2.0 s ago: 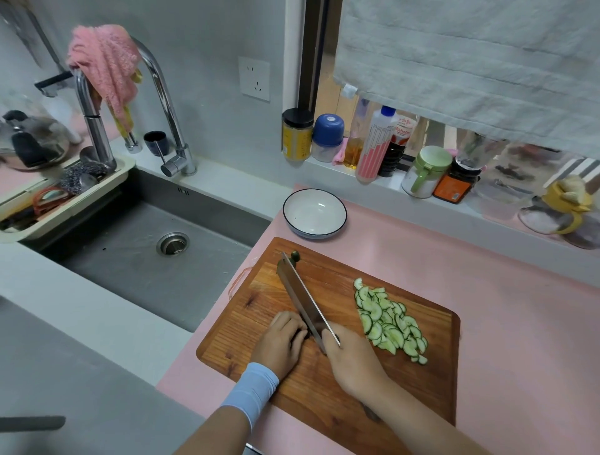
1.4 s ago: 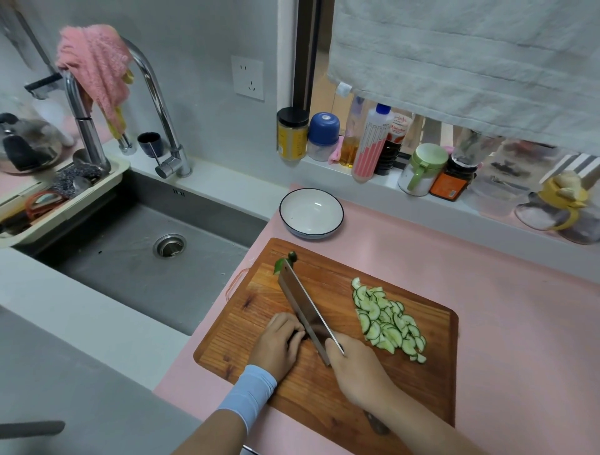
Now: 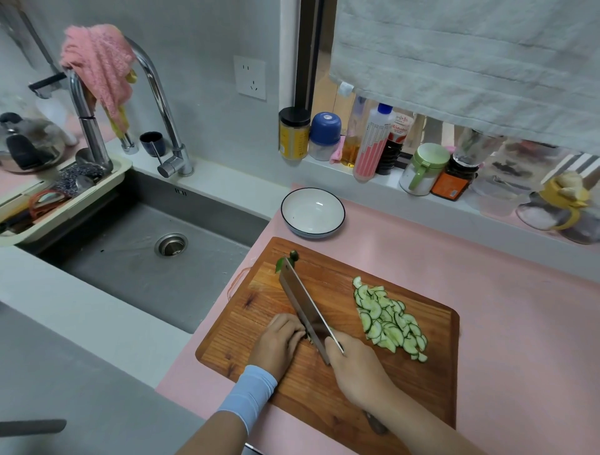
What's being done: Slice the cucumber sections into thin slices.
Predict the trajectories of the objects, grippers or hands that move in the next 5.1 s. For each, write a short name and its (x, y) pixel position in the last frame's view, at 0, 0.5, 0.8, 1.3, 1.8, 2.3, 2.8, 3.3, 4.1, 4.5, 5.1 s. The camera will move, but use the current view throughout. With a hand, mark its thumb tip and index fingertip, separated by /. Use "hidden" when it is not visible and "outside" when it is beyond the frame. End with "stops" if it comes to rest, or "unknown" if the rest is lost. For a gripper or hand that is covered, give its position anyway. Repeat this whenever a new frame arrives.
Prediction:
steel cleaver: (313, 316) (306, 312) (301, 307) (326, 298) (328, 332) (327, 340) (357, 310) (355, 308) (367, 322) (337, 298) (324, 295)
cucumber section: (307, 337) (305, 335) (303, 336) (315, 329) (325, 318) (310, 313) (329, 330) (349, 329) hidden hidden hidden
cucumber section: (280, 265) (280, 265) (280, 265) (280, 265) (280, 265) (280, 265) (280, 265) (280, 265) (280, 265) (289, 266) (298, 283)
left hand: (303, 327)/(303, 329) (302, 325)/(302, 329) (302, 327)/(302, 329) (301, 321)/(307, 318) (324, 323)/(323, 303) (275, 270)/(282, 269) (322, 336)/(319, 302) (302, 285)/(313, 273) (310, 290)/(328, 273) (282, 277)/(288, 256) (296, 292)/(296, 278)
right hand: (331, 335)/(328, 359) (322, 329)/(321, 348) (319, 326)/(312, 345) (344, 313)/(334, 333) (337, 350)/(340, 328) (354, 352)/(354, 340) (379, 341)/(377, 331) (368, 336)/(361, 330) (387, 338)/(385, 363) (352, 319)/(348, 336) (339, 314)/(329, 322)

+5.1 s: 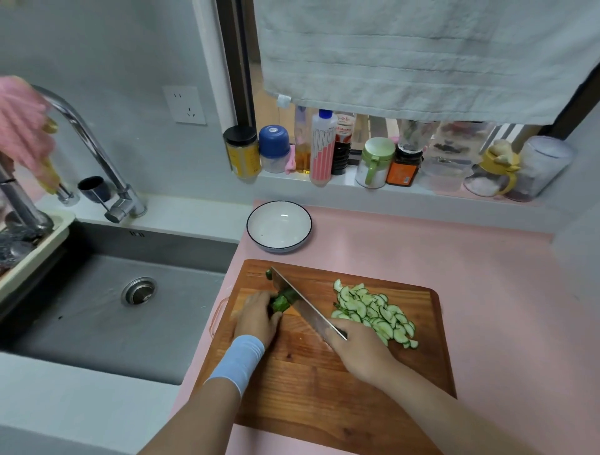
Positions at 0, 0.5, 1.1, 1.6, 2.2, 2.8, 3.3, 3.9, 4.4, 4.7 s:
steel cleaver: (307, 310) (312, 321) (309, 316) (313, 319) (304, 309) (316, 325) (302, 314) (306, 318) (310, 323) (299, 313)
cucumber section: (279, 303) (309, 336) (311, 336) (310, 338) (308, 339) stops
left hand: (280, 312)/(277, 297) (307, 344)/(304, 332) (308, 341)/(309, 334) (308, 343)/(309, 334) (309, 340)/(308, 335) stops
right hand: (326, 325)/(318, 336) (334, 338)/(321, 344) (333, 337)/(323, 348) (339, 340)/(336, 364) (329, 331)/(336, 350) (340, 345)/(335, 364) (326, 338)/(330, 357) (329, 339)/(321, 359) (332, 344)/(338, 367) (321, 335)/(322, 354)

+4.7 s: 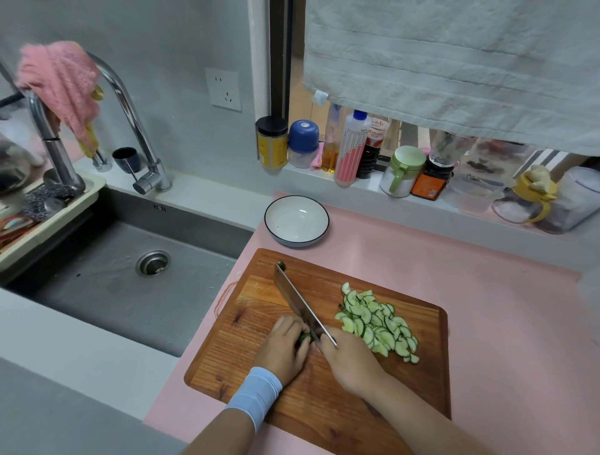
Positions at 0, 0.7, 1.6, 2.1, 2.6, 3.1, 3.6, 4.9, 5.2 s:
steel cleaver: (304, 308) (312, 320) (302, 309) (312, 324) (303, 313) (300, 310) (311, 327) (309, 326) (303, 318)
right hand: (322, 333)/(320, 352) (334, 344)/(324, 361) (322, 332)/(320, 351) (334, 349)/(331, 369) (322, 340)/(326, 362) (319, 335)/(316, 353) (333, 353)/(327, 377) (331, 350)/(319, 372) (322, 343)/(319, 367)

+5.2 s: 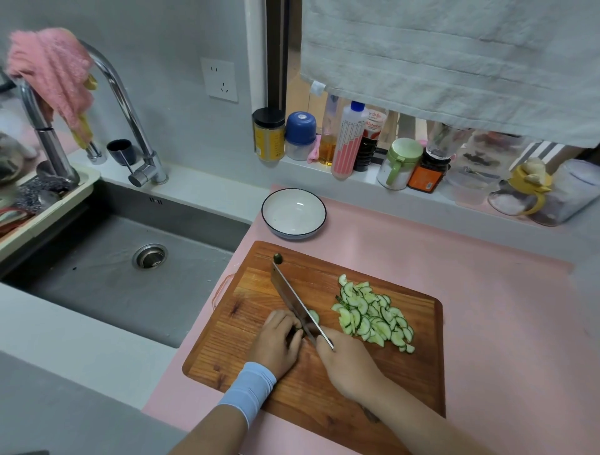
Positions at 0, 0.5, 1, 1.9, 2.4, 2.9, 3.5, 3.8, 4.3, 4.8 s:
steel cleaver: (300, 308) (294, 303) (302, 314) (293, 304) (297, 313) (292, 306) (292, 304) (296, 312) (295, 310) (289, 302)
right hand: (319, 333)/(316, 356) (314, 326)/(313, 347) (322, 338)/(317, 360) (311, 328)/(309, 345) (318, 337)/(314, 358) (311, 331)/(310, 351) (312, 328)/(310, 349) (318, 336)/(313, 356) (314, 333)/(315, 356) (308, 328)/(303, 346)

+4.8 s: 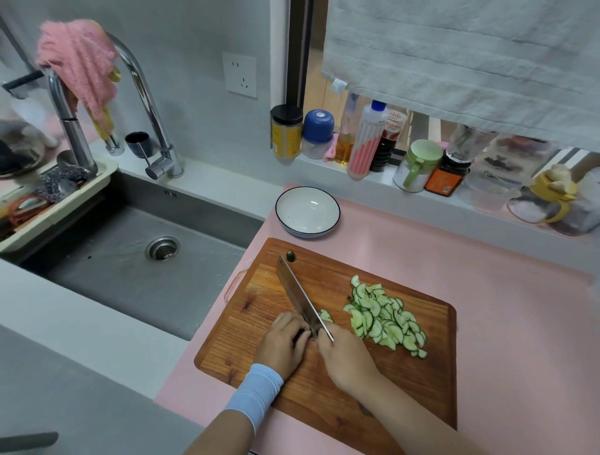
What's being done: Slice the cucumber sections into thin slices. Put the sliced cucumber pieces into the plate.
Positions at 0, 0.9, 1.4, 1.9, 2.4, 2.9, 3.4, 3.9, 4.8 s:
steel cleaver: (303, 301) (313, 350) (317, 346) (319, 341) (327, 342) (393, 285) (470, 330) (447, 310) (394, 258)
white plate with dark rim: (307, 212) (307, 212) (307, 212) (307, 212) (307, 212) (307, 212) (307, 212) (307, 212) (316, 224)
cucumber section: (308, 331) (322, 326) (333, 310) (325, 311) (319, 317) stops
bunch of cucumber slices: (384, 316) (384, 316) (384, 316) (384, 316) (384, 316) (384, 316) (390, 305) (409, 323) (377, 313)
left hand: (307, 329)/(307, 329) (332, 320)/(336, 304) (351, 320)/(352, 308) (322, 320)/(311, 309) (310, 302)/(309, 309) (304, 269)/(312, 268) (425, 366)/(432, 336) (408, 317)/(409, 310) (337, 249)/(334, 244)
right hand: (322, 328)/(316, 346) (344, 349)/(341, 331) (348, 346)/(346, 326) (354, 349)/(354, 334) (367, 352)/(365, 337) (422, 314)/(423, 323) (493, 365)/(484, 374) (467, 342)/(455, 346) (413, 283)/(406, 292)

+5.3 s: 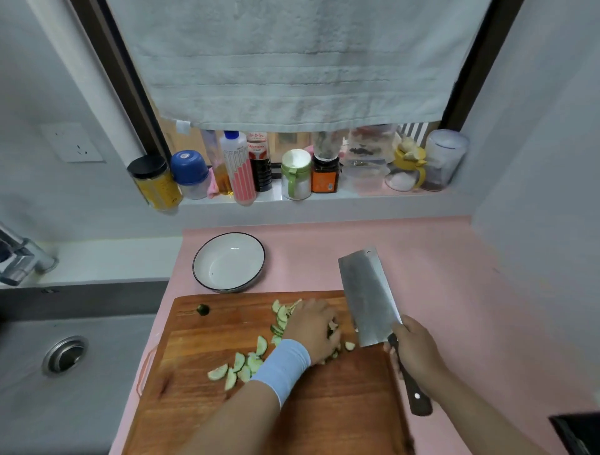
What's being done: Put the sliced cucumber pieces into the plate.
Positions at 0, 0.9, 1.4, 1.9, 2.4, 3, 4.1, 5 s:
steel cleaver: (372, 303) (355, 341) (343, 341) (277, 293) (251, 263) (251, 261) (256, 261) (355, 324)
bunch of cucumber slices: (302, 326) (315, 328) (312, 323) (261, 278) (232, 265) (217, 260) (222, 265) (222, 265)
left hand: (340, 330)/(334, 322) (341, 333)/(322, 296) (346, 336)/(321, 291) (278, 278)/(265, 249) (237, 246)/(242, 242) (237, 256)/(242, 249) (219, 273)/(238, 258) (311, 326)/(300, 300)
right hand: (396, 327)/(386, 335) (376, 360)/(365, 366) (362, 358)/(353, 373) (295, 306)/(285, 316) (270, 275)/(262, 282) (269, 272)/(261, 279) (274, 270)/(265, 278) (382, 342)/(369, 353)

